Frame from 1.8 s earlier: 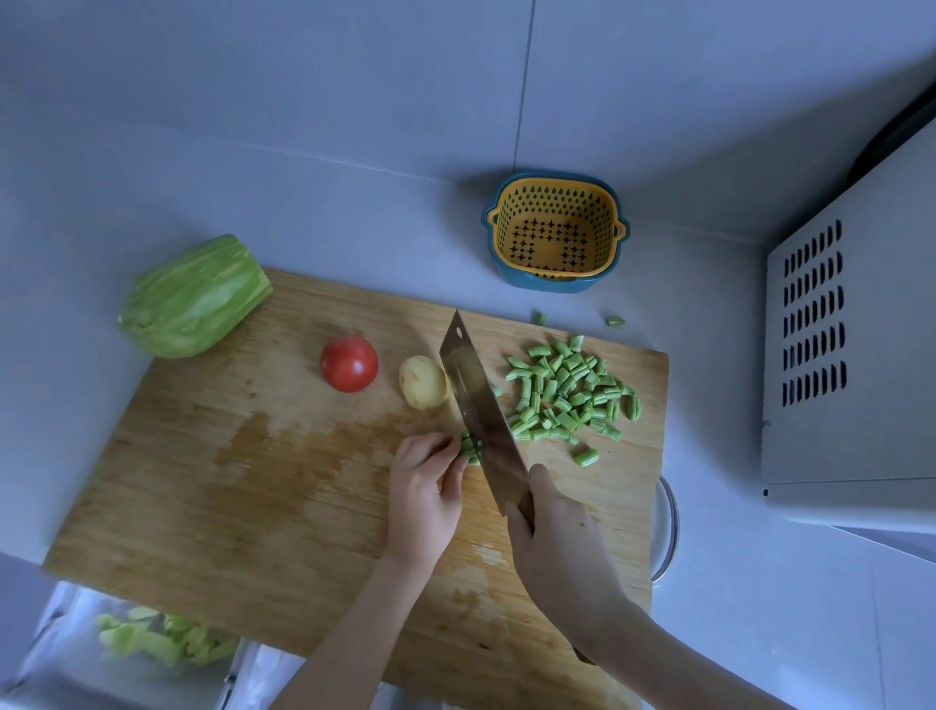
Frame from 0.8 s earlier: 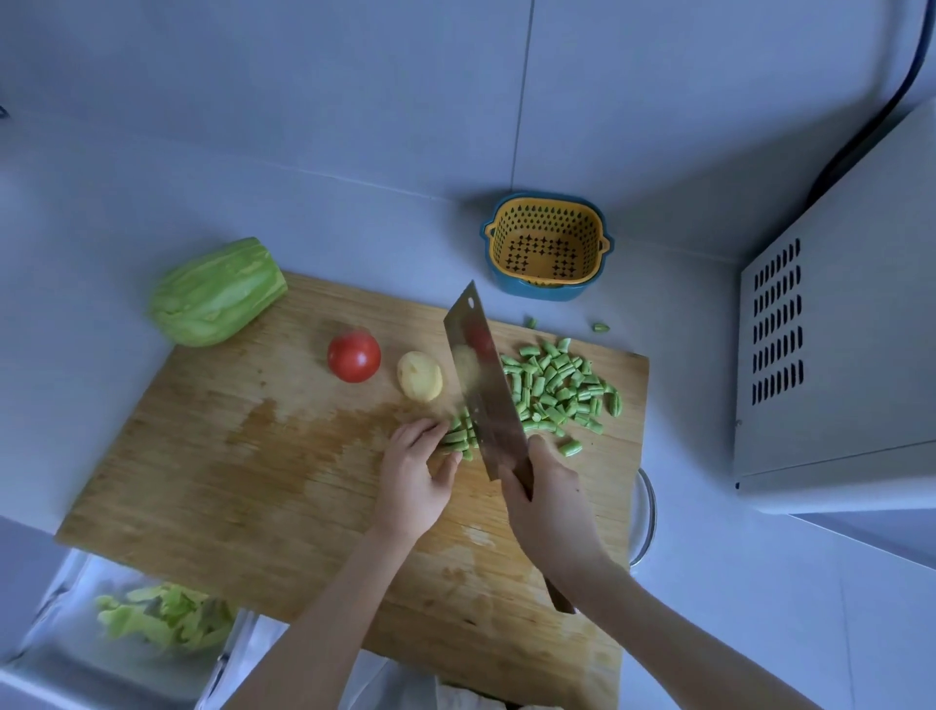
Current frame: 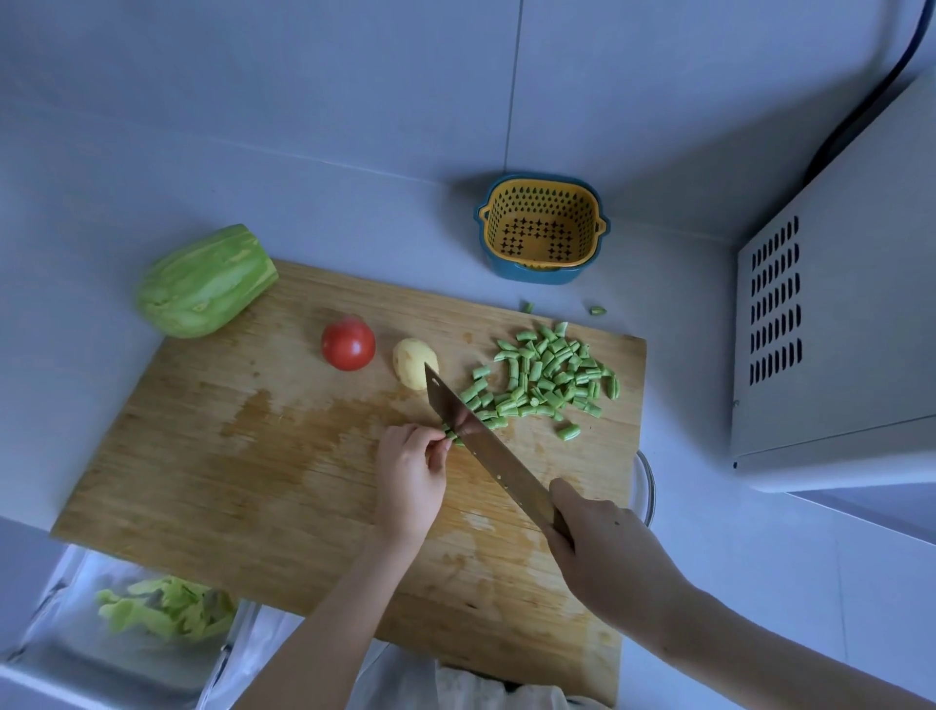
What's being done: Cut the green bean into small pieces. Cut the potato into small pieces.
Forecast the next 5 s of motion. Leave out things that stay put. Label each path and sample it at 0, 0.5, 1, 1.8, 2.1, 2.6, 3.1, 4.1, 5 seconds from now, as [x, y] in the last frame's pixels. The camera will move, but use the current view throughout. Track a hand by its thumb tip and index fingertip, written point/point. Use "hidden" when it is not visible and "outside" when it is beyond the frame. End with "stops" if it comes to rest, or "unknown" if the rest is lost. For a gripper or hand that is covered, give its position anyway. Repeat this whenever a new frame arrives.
cleaver with wooden handle: [494, 454] [497, 445] [614, 382] [660, 318] [677, 302] [696, 285] [691, 279] [522, 375] [523, 407]
bunch of green beans: [459, 426] [468, 419] [527, 385] [572, 376] [572, 376] [572, 376] [572, 376] [572, 376] [560, 370]
peeled potato: [414, 363] [414, 363] [414, 363] [414, 363] [414, 363] [414, 363] [414, 363] [408, 373] [424, 420]
left hand: [443, 451]/[441, 444] [445, 447]/[436, 436] [484, 414]/[489, 390] [537, 298]/[528, 312] [591, 318]/[591, 316] [621, 322]/[617, 325] [600, 308]/[617, 309] [433, 378]/[406, 349] [454, 428]/[428, 392]
right hand: [542, 512]/[554, 518] [552, 519]/[569, 529] [649, 464]/[663, 458] [663, 392]/[676, 400] [672, 370]/[683, 381] [686, 347]/[698, 363] [683, 340]/[692, 352] [565, 447]/[595, 463] [564, 472]/[591, 490]

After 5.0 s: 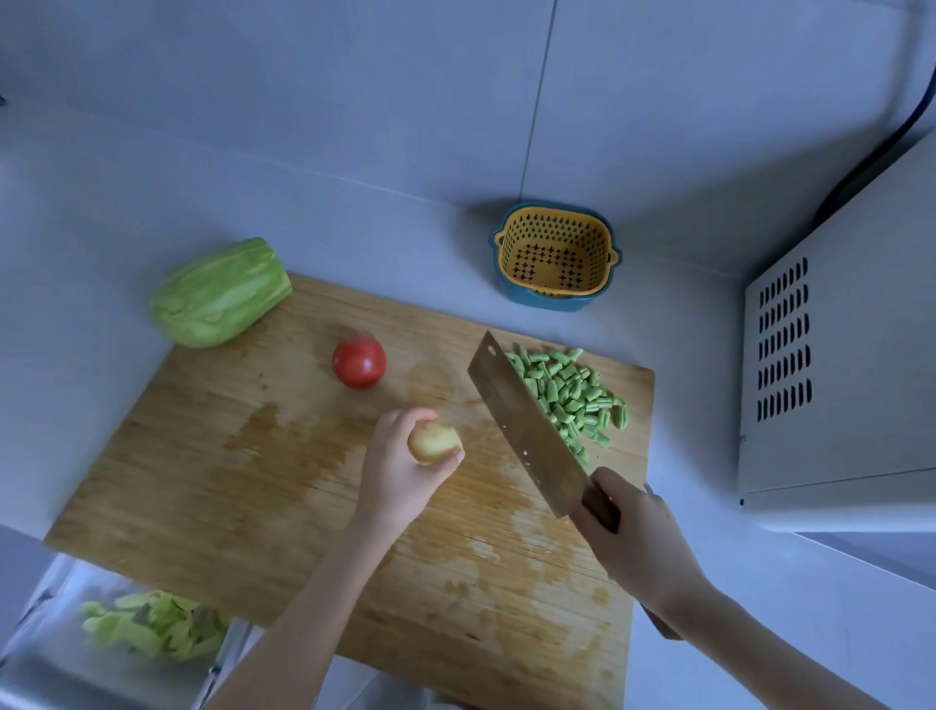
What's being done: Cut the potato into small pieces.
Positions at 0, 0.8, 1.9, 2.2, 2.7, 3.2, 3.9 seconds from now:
cleaver with wooden handle: [534, 435] [442, 466] [409, 463] [406, 459] [406, 462] [402, 467] [392, 459]
peeled potato: [433, 442] [416, 489] [422, 485] [422, 483] [420, 489] [420, 493] [421, 486]
left hand: [462, 452]/[438, 414] [412, 502]/[405, 484] [414, 512]/[422, 494] stops
right hand: [573, 502]/[601, 523] [505, 514]/[524, 547] [459, 491]/[451, 499] [452, 522]/[413, 468] [448, 512]/[429, 513] [458, 510]/[431, 491] [443, 513]/[420, 486]

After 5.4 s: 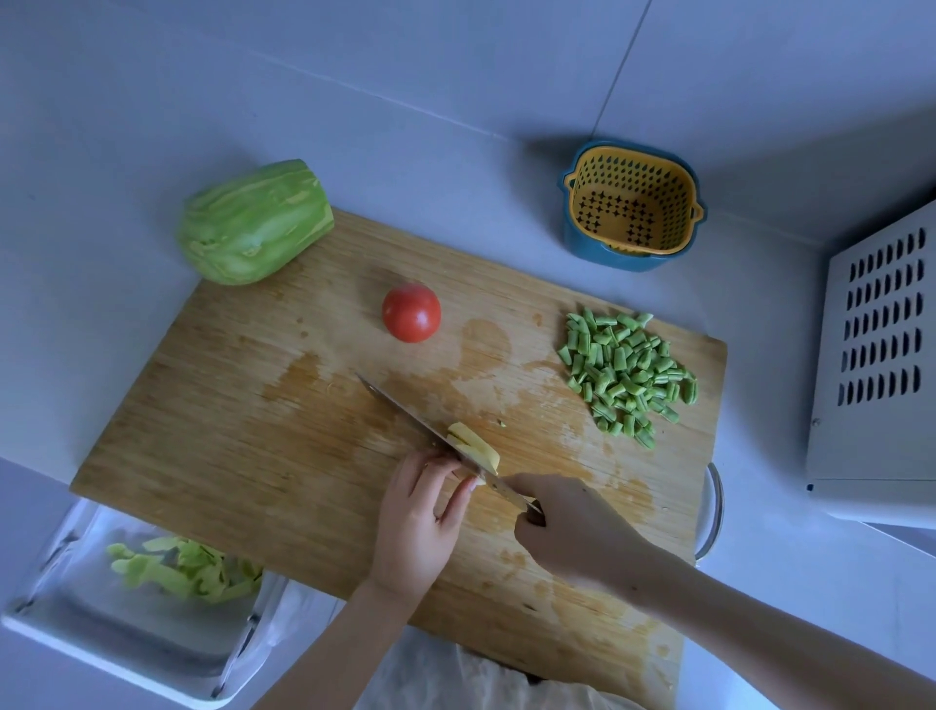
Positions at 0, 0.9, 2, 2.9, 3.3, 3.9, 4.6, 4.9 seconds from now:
cleaver with wooden handle: [456, 451] [534, 444] [596, 391] [588, 385] [584, 389] [584, 393] [582, 389] [583, 400]
peeled potato: [469, 449] [496, 459] [479, 456] [474, 457] [478, 456] [474, 459] [476, 467] [478, 458]
stack of potato slices: hidden hidden hidden hidden hidden [487, 430] [482, 372] [476, 371]
left hand: [472, 475]/[460, 461] [533, 482]/[559, 413] [482, 454]/[502, 436] [503, 437]/[513, 425] [471, 452]/[511, 438] [487, 430]/[508, 418] [472, 435]/[485, 405] [483, 476]/[479, 450]
right hand: [521, 506]/[480, 470] [570, 460]/[554, 445] [649, 467]/[635, 464] [641, 455]/[637, 462] [639, 454]/[631, 453] [637, 455]/[628, 453] [633, 458]/[631, 470] [639, 473]/[662, 500]

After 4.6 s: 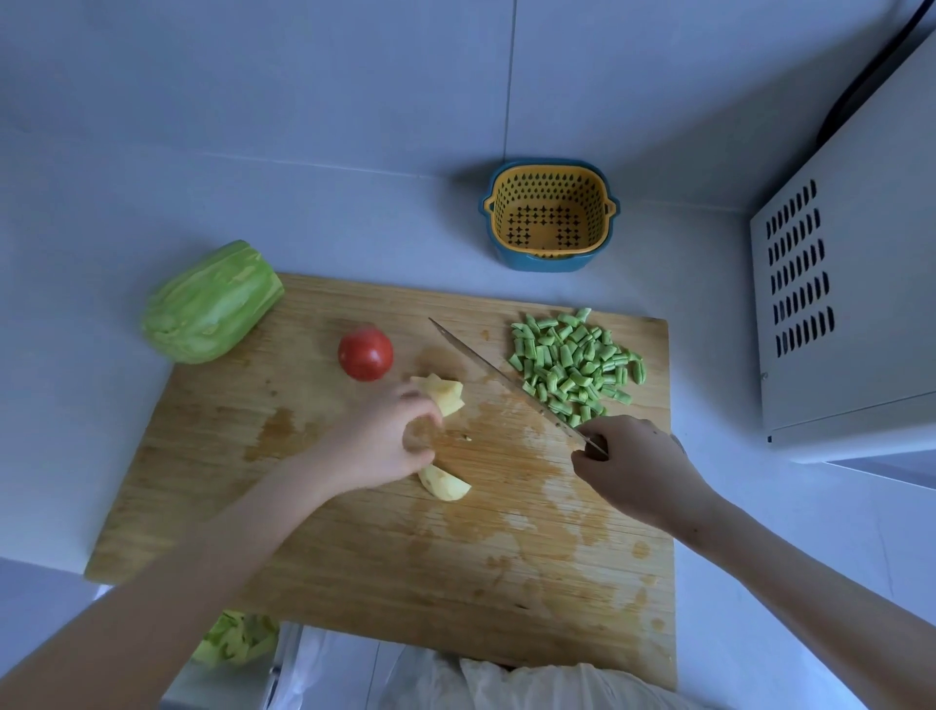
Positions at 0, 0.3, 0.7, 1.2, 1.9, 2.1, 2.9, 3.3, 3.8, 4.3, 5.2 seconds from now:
cleaver with wooden handle: [524, 391] [522, 401] [476, 447] [446, 468] [438, 477] [433, 482] [418, 472] [420, 469] [405, 454] [418, 486] [454, 441]
peeled potato: [445, 483] [446, 474] [416, 478] [428, 491] [434, 481] stops
left hand: [436, 454]/[443, 424] [456, 490]/[449, 467] [429, 473]/[421, 479] [434, 495]/[407, 522] [454, 503]/[416, 485] [448, 503]/[416, 486] [449, 509]/[419, 492] [448, 512]/[419, 492] [449, 511]/[417, 492] [431, 508]/[420, 499] [432, 505]/[434, 443]
right hand: [580, 445]/[583, 456] [585, 458]/[605, 478] [542, 495]/[572, 518] [509, 509]/[534, 542] [514, 510]/[530, 543] [513, 511]/[528, 546] [494, 513]/[442, 480] [489, 522]/[450, 477] [456, 510]/[476, 527] [483, 511]/[494, 535] [528, 500]/[517, 515]

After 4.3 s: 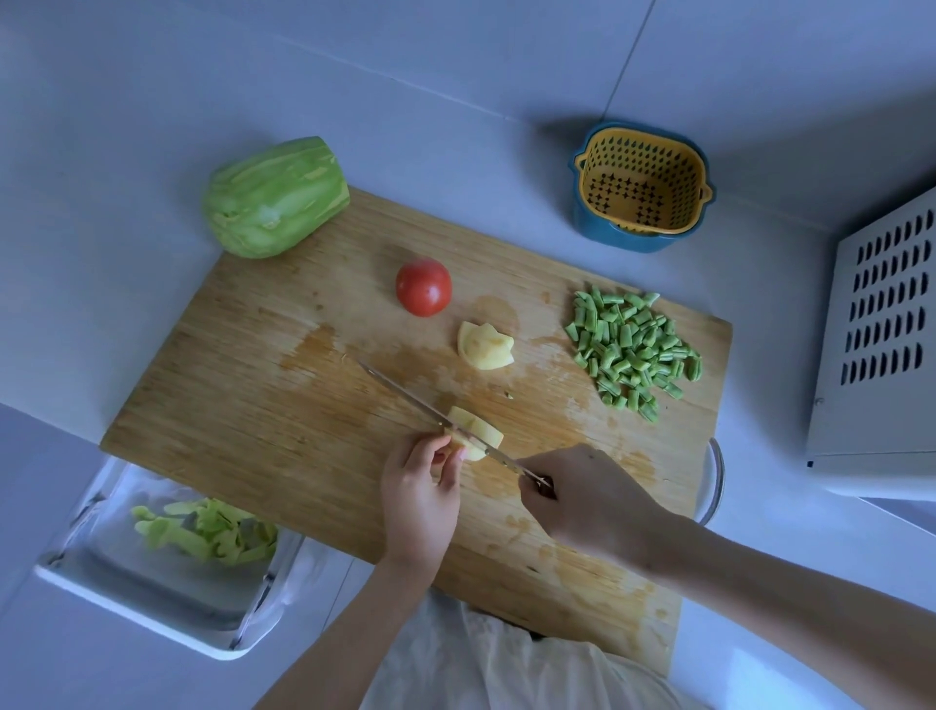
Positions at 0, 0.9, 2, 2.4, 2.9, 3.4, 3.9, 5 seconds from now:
cleaver with wooden handle: [461, 432] [520, 393] [490, 413] [484, 423] [482, 427] [464, 425] [496, 455] [579, 436]
left hand: [461, 458]/[452, 446] [462, 455]/[476, 394] [485, 458]/[463, 433] [474, 455]/[460, 438] [456, 454]/[452, 443] [471, 462]/[454, 447] [397, 417]/[397, 403] [488, 377]/[496, 385]
right hand: [524, 470]/[528, 496] [582, 468]/[580, 478] [544, 477]/[529, 492] [544, 490]/[535, 510] [547, 499]/[544, 521] [523, 492]/[503, 503] [597, 502]/[566, 491] [689, 466]/[664, 458]

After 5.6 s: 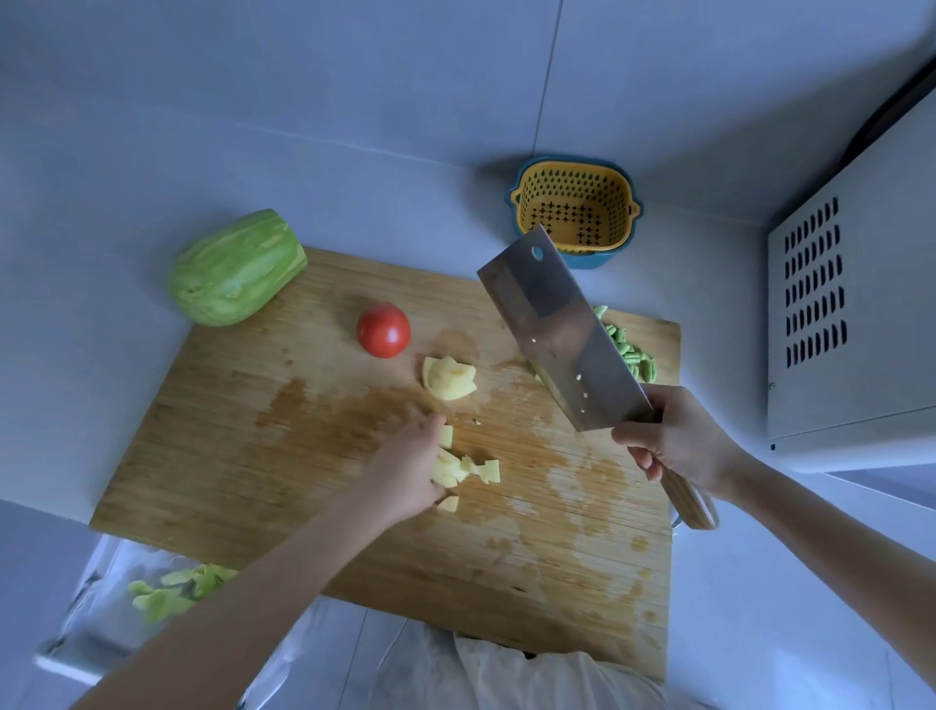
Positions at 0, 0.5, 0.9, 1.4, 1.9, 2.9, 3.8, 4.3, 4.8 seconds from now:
cleaver with wooden handle: [567, 337] [568, 321] [562, 333] [541, 356] [438, 503] [466, 444] [445, 456] [422, 444] [421, 440]
peeled potato: [452, 468] [485, 460] stops
stack of potato slices: [449, 378] [455, 379] [461, 375] [441, 396] [296, 436] [449, 474] [447, 482] stops
left hand: [448, 483]/[448, 412] [469, 401]/[450, 353] [473, 375]/[449, 355] [447, 402]/[439, 375] [313, 450]/[291, 420] [459, 500]/[425, 445] [450, 509]/[429, 479] stops
right hand: [622, 442]/[628, 439] [616, 429]/[622, 423] [613, 432]/[621, 431] [597, 441]/[617, 453] [509, 527]/[524, 550] [530, 495]/[541, 518] [508, 518]/[507, 544] [482, 503]/[474, 518] [478, 509]/[454, 511]

